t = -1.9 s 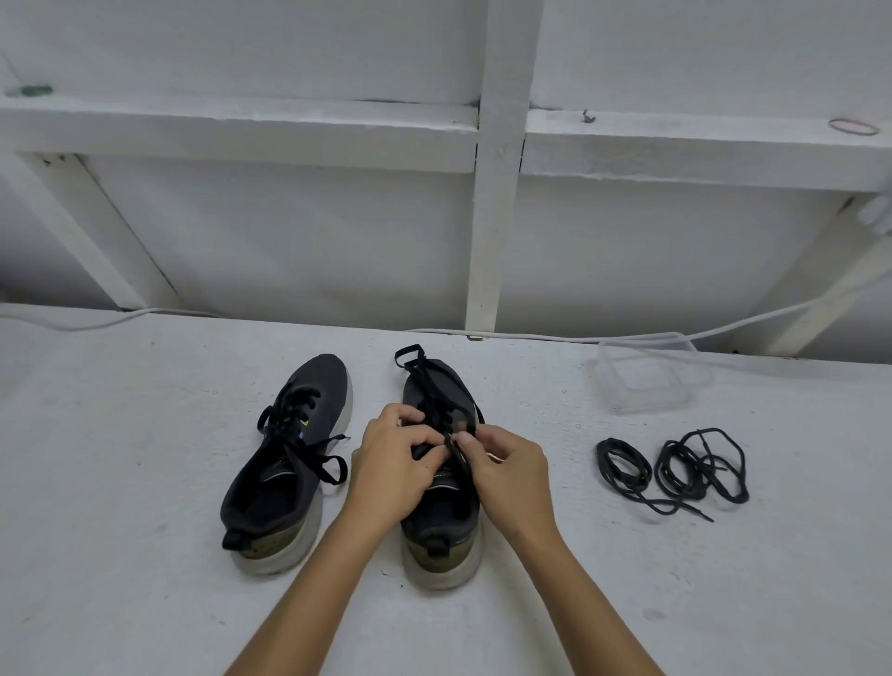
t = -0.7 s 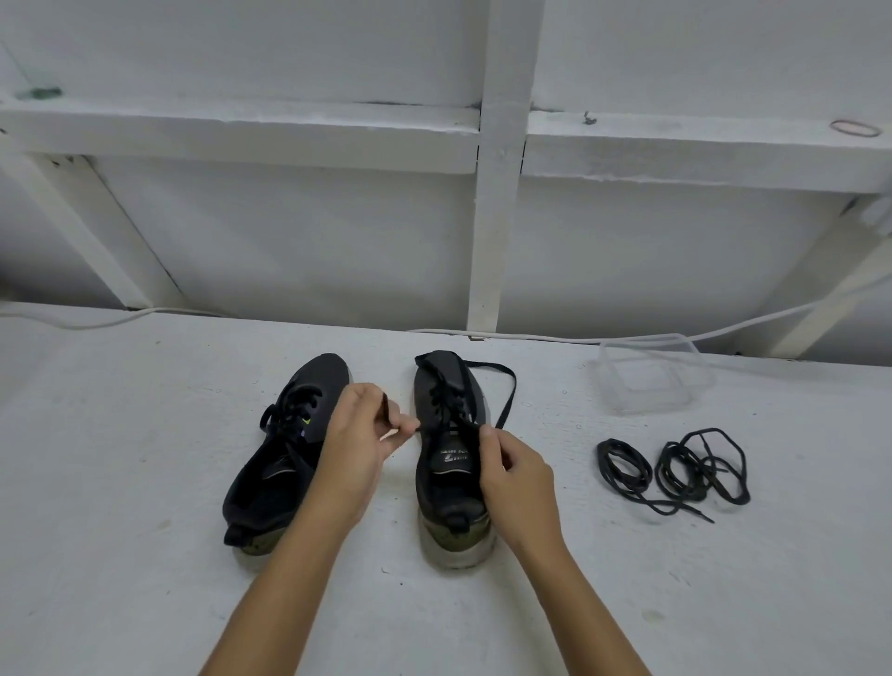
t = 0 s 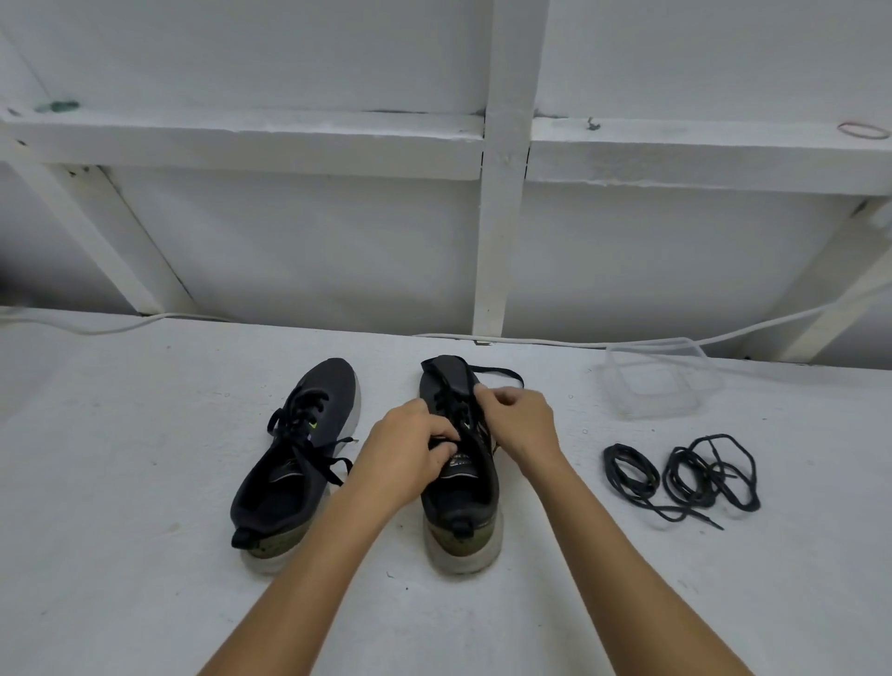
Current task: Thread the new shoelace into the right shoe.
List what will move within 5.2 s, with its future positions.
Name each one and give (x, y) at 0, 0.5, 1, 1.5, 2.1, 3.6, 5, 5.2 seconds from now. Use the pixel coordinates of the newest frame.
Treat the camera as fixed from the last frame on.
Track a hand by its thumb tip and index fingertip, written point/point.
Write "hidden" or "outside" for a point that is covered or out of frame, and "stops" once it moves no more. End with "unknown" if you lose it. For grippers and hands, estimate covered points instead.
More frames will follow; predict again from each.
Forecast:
flat black shoelace: (463, 399) (488, 388) (480, 411) (457, 407) (451, 402) (472, 392) (461, 399) (456, 408)
left hand: (457, 436)/(462, 425) (459, 435)/(463, 426) (453, 430)/(460, 430) (437, 425)/(426, 410) (436, 406)/(394, 418) (430, 387)/(420, 384) (399, 396)/(383, 418) (366, 375)/(361, 384)
right hand: (479, 381)/(472, 399) (522, 363)/(517, 357) (470, 434)/(465, 426) (481, 432)/(470, 441) (486, 429)/(472, 444) (538, 373)/(520, 374) (562, 381)/(548, 389) (549, 445)/(555, 466)

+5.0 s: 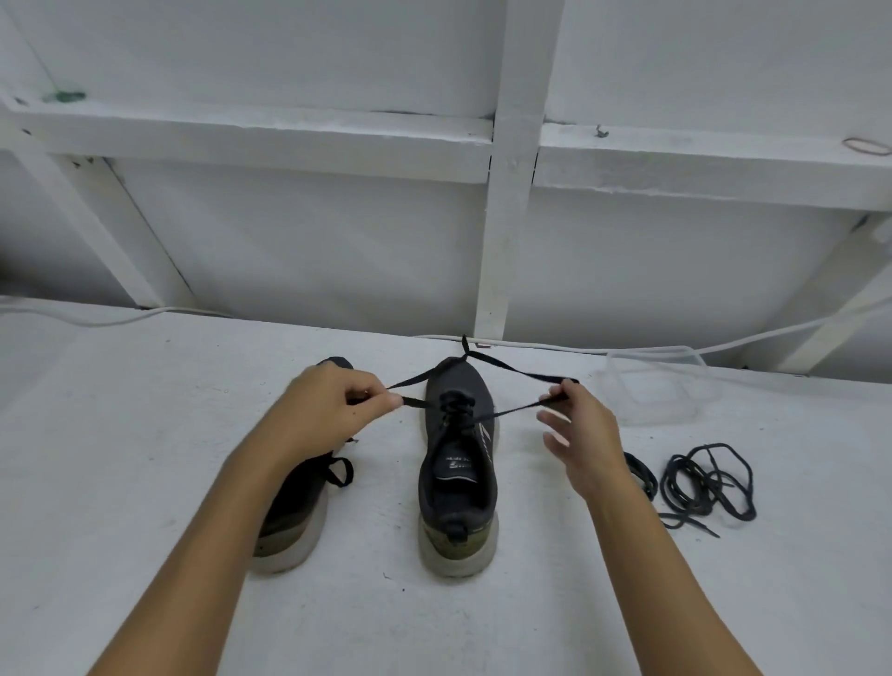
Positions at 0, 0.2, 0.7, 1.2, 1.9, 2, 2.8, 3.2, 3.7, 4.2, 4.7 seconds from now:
flat black shoelace: (463, 401) (457, 410) (438, 408) (447, 408) (441, 388) (451, 391) (434, 397) (459, 399) (460, 394) (462, 401) (463, 402)
left hand: (401, 397)/(384, 418) (369, 376)/(364, 384) (402, 384)/(398, 387) (405, 387)/(399, 399) (407, 389)/(399, 405) (392, 386)/(388, 402) (406, 394)/(407, 406) (391, 426)/(392, 438) (408, 409)/(412, 408) (413, 431)/(415, 423) (431, 436)/(431, 430)
right hand: (563, 387)/(549, 393) (548, 449)/(554, 471) (456, 405)/(453, 374) (474, 385)/(462, 383) (459, 382)/(452, 387) (482, 383)/(476, 380) (434, 405)/(426, 402) (516, 358)/(506, 370) (441, 419)/(463, 450) (451, 440)/(440, 446) (450, 440)/(441, 440)

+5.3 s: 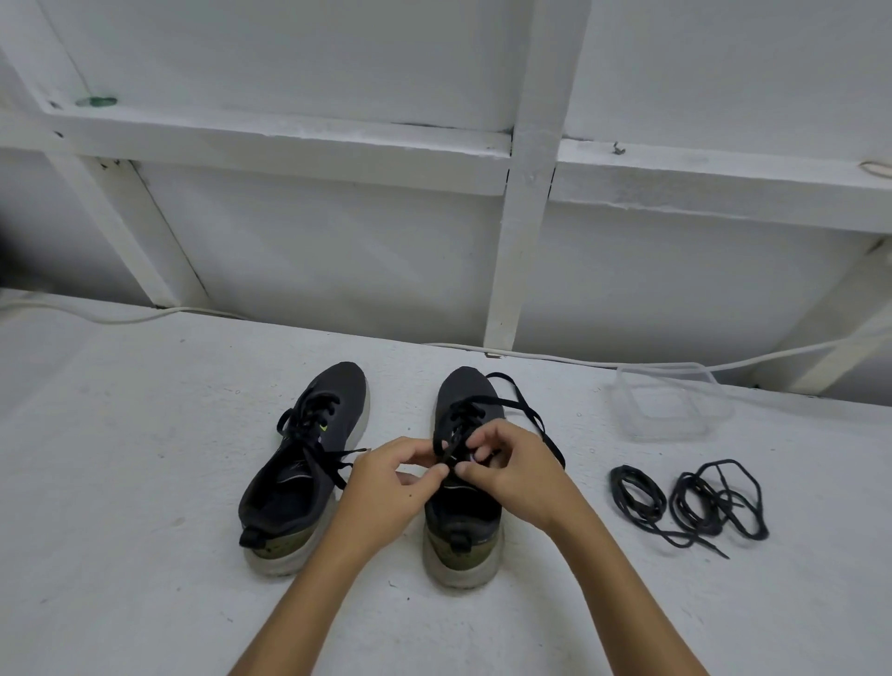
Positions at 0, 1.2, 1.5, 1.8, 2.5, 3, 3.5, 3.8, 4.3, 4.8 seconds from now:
flat black shoelace: (477, 410) (477, 413) (478, 412) (486, 420) (472, 422) (470, 424) (511, 422) (473, 424) (471, 425) (485, 419)
left hand: (440, 468)/(449, 448) (436, 459)/(450, 466) (429, 455)/(447, 441) (428, 455)/(441, 455) (426, 463)/(416, 499) (426, 463)/(420, 500) (417, 465)/(415, 499) (428, 464)/(441, 476) (422, 467)/(429, 486) (454, 439)/(458, 437)
right hand: (458, 465)/(464, 451) (450, 463)/(451, 462) (460, 458)/(458, 466) (510, 435)/(502, 451) (464, 438)/(460, 452) (451, 461)/(450, 458) (571, 395)/(574, 407) (457, 449)/(463, 434) (479, 438)/(469, 441) (513, 392)/(501, 385)

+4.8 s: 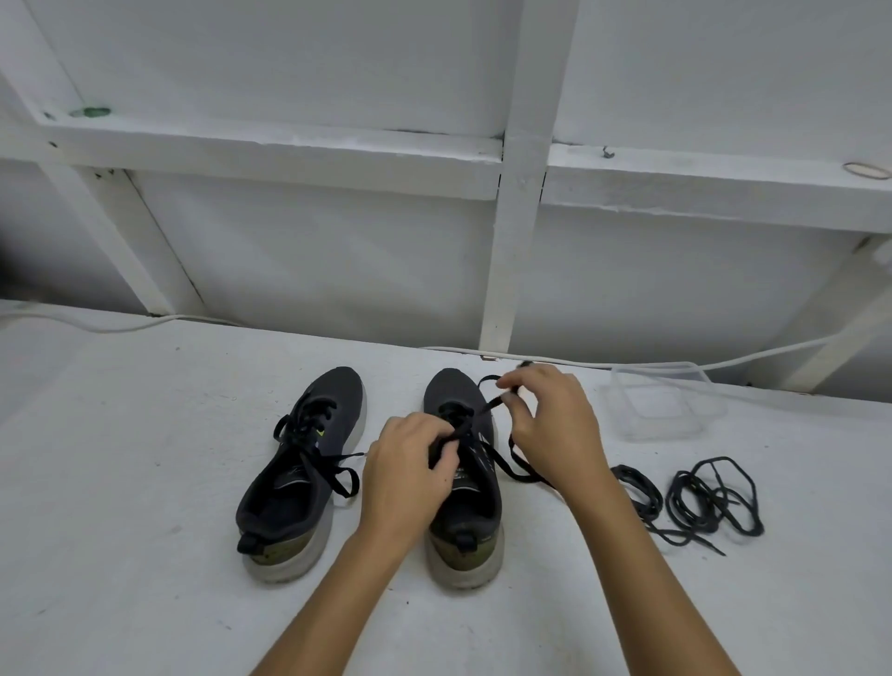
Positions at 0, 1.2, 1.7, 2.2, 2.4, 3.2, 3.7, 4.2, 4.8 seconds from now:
flat black shoelace: (481, 421) (447, 430) (455, 424) (468, 418) (473, 410) (448, 411) (455, 410) stops
left hand: (451, 441)/(455, 439) (397, 488)/(368, 458) (422, 421)/(429, 419) (411, 402)/(423, 391) (459, 425)/(482, 398) (384, 403)/(380, 398) (425, 392)/(429, 398) (478, 446)/(467, 457) (476, 455)/(472, 454)
right hand: (509, 394)/(497, 387) (489, 448)/(476, 418) (487, 438)/(488, 441) (530, 429)/(531, 452) (513, 424)/(517, 445) (508, 421)/(507, 442) (518, 430)/(506, 448) (502, 447)/(496, 440) (487, 449)/(479, 445)

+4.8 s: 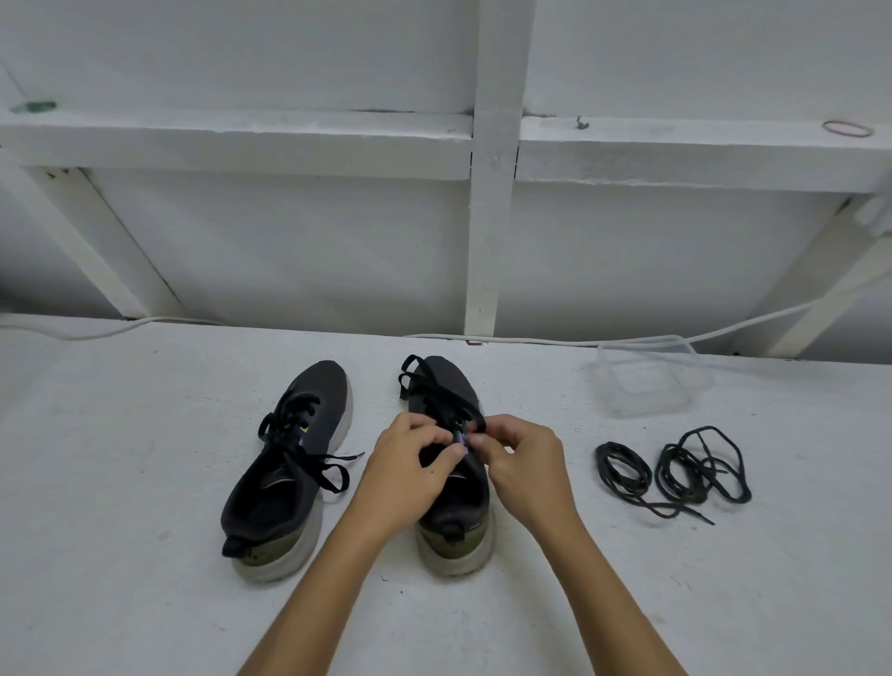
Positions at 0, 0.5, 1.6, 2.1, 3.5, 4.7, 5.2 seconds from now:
flat black shoelace: (440, 399) (438, 400) (435, 399) (433, 397) (437, 409) (434, 403) (464, 406)
left hand: (462, 443)/(459, 442) (453, 448)/(454, 441) (455, 456)/(452, 456) (451, 451)/(446, 460) (416, 413)/(429, 423) (397, 388)/(403, 371) (436, 402)/(446, 414)
right hand: (473, 436)/(465, 433) (471, 443)/(454, 435) (469, 465)/(457, 441) (471, 462)/(457, 445) (474, 454)/(459, 448) (474, 410)/(464, 428) (534, 427)/(507, 439)

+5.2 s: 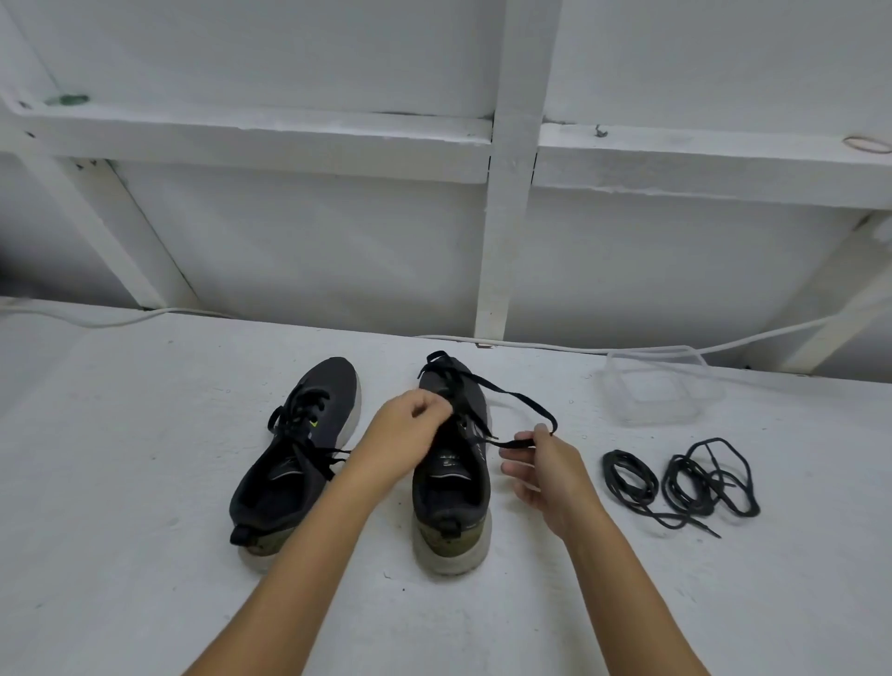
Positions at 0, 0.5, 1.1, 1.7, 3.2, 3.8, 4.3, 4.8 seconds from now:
flat black shoelace: (472, 407) (448, 413) (447, 417) stops
left hand: (445, 401)/(455, 413) (328, 415)/(330, 405) (433, 401)/(437, 394) (426, 400)/(429, 398) (445, 413)/(445, 418) (446, 421)/(443, 429) (433, 414)/(437, 418) (426, 461)/(415, 472)
right hand: (541, 431)/(513, 442) (511, 436)/(538, 437) (463, 404)/(459, 401) (470, 405)/(465, 409) (459, 420)/(459, 426) (463, 422)/(463, 429) (469, 423)/(469, 425) (470, 455)/(476, 458)

